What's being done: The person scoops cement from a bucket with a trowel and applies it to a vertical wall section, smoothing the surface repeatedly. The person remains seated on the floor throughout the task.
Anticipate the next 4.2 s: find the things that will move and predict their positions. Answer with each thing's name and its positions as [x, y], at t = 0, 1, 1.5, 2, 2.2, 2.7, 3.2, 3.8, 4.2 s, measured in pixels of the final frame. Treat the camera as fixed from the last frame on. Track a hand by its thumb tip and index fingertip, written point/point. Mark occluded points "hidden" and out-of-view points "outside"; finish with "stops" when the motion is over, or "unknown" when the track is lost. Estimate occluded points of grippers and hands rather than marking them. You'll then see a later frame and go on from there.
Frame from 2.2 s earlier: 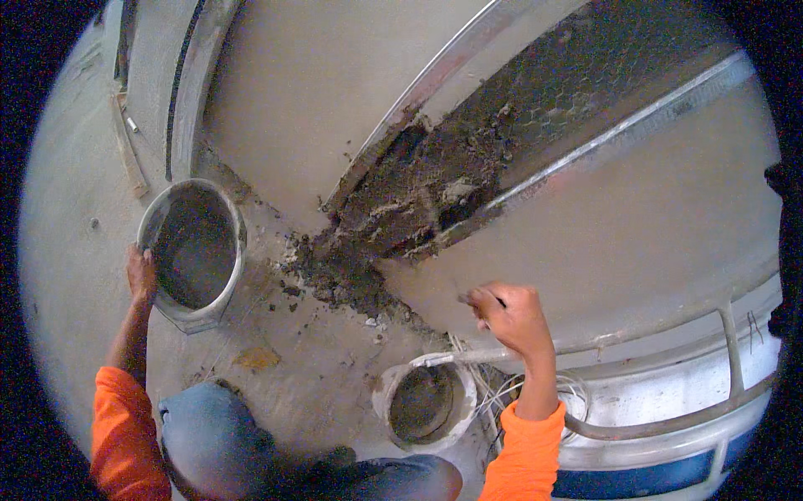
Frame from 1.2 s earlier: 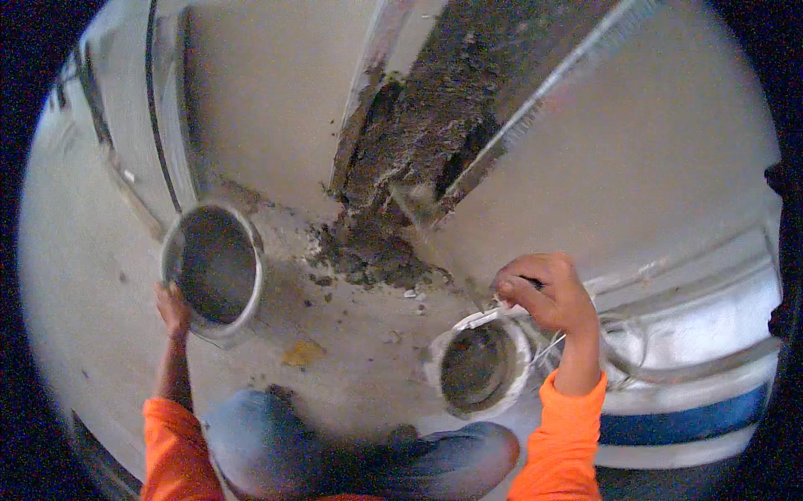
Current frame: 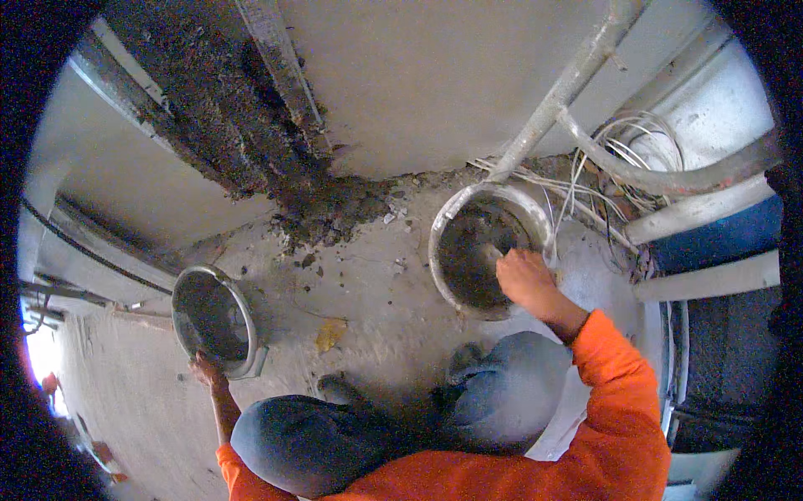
pointed metal trowel with wooden handle: [494, 256] [481, 247] [395, 160] [346, 143] [347, 116] [350, 244] [361, 189] [349, 166] [348, 155]
right hand: [508, 271]/[515, 268] [509, 265]/[520, 257] [376, 152]/[400, 160] [378, 134]/[397, 125] [382, 107]/[402, 99] [381, 208]/[391, 208] [393, 190]/[412, 180] [380, 169]/[406, 162] [382, 156]/[408, 146]

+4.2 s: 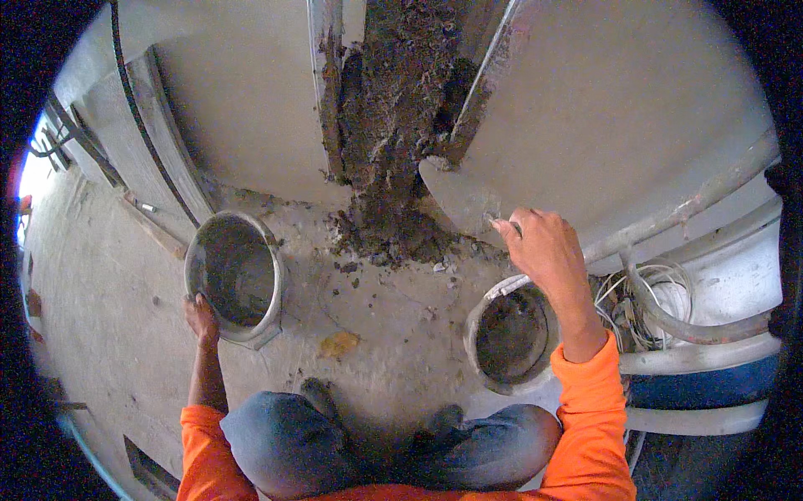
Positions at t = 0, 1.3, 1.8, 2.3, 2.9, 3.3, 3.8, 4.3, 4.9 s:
pointed metal trowel with wooden handle: [472, 207] [509, 317] [517, 339] [510, 350] [489, 310] [424, 277] [422, 262] [422, 256] [433, 246]
right hand: [501, 224]/[520, 226] [529, 343]/[538, 337] [522, 363]/[529, 362] [512, 370]/[518, 371] [515, 340]/[505, 344] [412, 302]/[407, 299] [384, 281]/[404, 281] [401, 273]/[407, 278] [422, 262]/[417, 275]

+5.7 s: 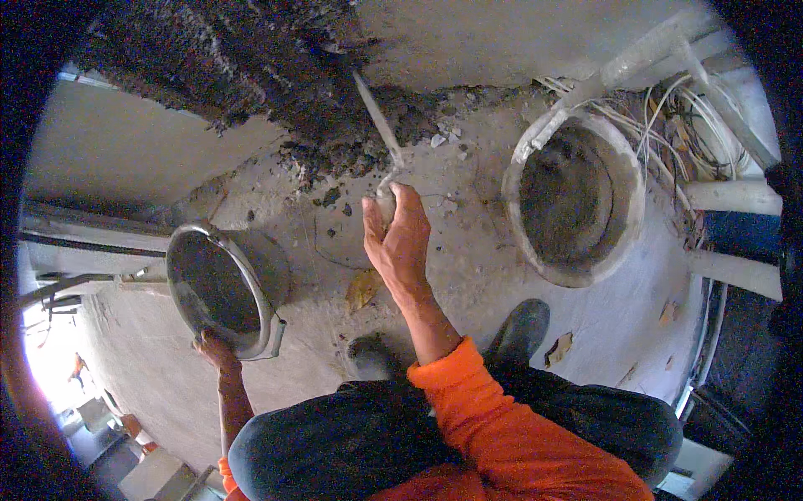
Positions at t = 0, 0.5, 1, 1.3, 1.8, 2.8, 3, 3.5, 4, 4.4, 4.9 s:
pointed metal trowel with wooden handle: [390, 147] [389, 192] [387, 171] [436, 174] [432, 143] [416, 138] [470, 145] [475, 137] [413, 172] [375, 209] [384, 151]
right hand: [378, 197]/[403, 186] [372, 212]/[380, 218] [374, 208]/[371, 211] [404, 206]/[411, 208] [405, 180]/[434, 174] [406, 179]/[401, 175] [422, 180]/[438, 175] [421, 171]/[437, 172] [401, 197]/[402, 204] [402, 219]/[414, 207] [409, 152]/[425, 142]

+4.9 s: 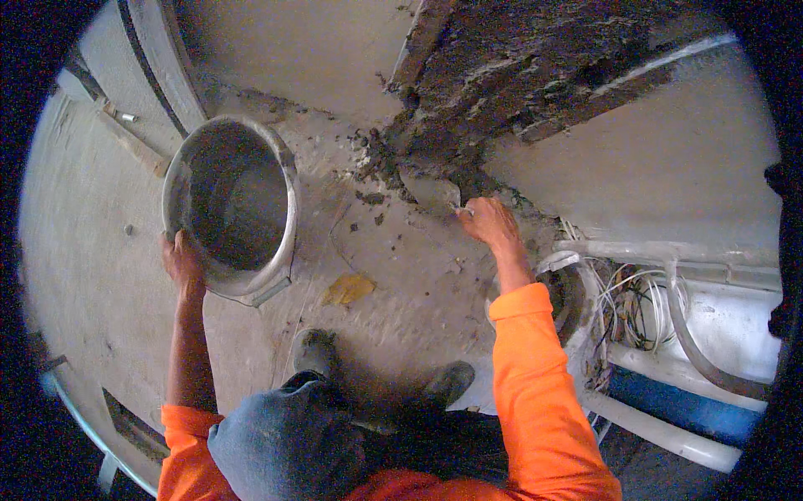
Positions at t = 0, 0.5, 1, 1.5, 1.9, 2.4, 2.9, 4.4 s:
pointed metal trowel with wooden handle: [439, 197] [471, 200] [569, 312] [536, 324] [547, 321] [540, 319] [533, 332] [499, 203]
left hand: [183, 231]/[178, 229] [182, 234]/[178, 233] [172, 230]/[170, 221] [171, 223]/[172, 225] [166, 220]/[168, 222] [166, 227]/[167, 226] stops
right hand: [460, 212]/[471, 212] [507, 224]/[514, 223] [583, 341]/[595, 329] [551, 343]/[554, 351] [551, 344]/[553, 349] [556, 348]/[557, 351] [544, 350]/[549, 355] [443, 213]/[450, 214]

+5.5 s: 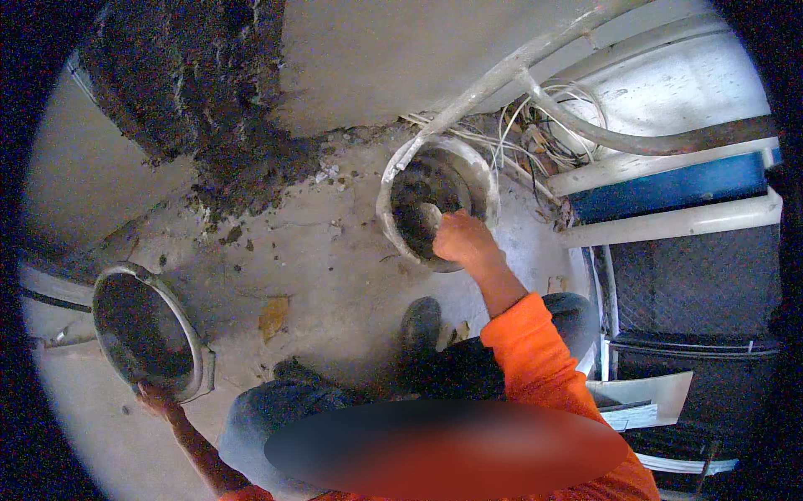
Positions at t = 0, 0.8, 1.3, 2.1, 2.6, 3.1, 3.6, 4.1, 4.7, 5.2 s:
pointed metal trowel with wooden handle: [430, 218] [313, 183] [318, 176] [298, 175] [296, 161] [348, 201] [329, 189] [297, 181] [295, 132] [307, 217]
right hand: [444, 235]/[451, 237] [320, 230]/[304, 224] [287, 214]/[288, 220] [294, 183]/[294, 198] [307, 177]/[298, 191] [303, 216]/[305, 224] [317, 224]/[324, 231] [318, 182]/[334, 170] [336, 134]/[350, 129] [344, 182]/[367, 182]

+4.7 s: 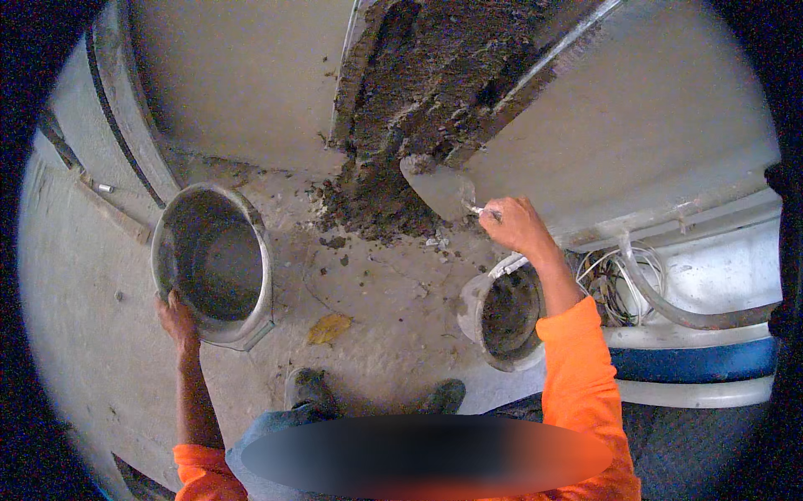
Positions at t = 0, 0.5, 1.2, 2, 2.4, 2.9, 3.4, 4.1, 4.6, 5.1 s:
pointed metal trowel with wooden handle: [450, 195] [439, 268] [546, 299] [523, 314] [531, 327] [511, 332] [532, 299] [590, 110] [524, 149] [446, 211]
left hand: [174, 293]/[168, 290] [175, 294]/[165, 291] [177, 297]/[169, 292] [182, 275]/[173, 244] [474, 359]/[471, 318] [428, 333]/[421, 303] [423, 374]/[389, 363] [433, 366]/[398, 360] [443, 372]/[412, 367] [447, 382]/[416, 372]
right hand: [483, 217]/[491, 218] [487, 259]/[496, 267] [565, 314]/[575, 313] [522, 333]/[524, 333] [536, 344]/[542, 342] [522, 346]/[523, 352] [552, 322]/[557, 316] [631, 180]/[611, 183] [559, 173]/[567, 170] [474, 214]/[488, 212]

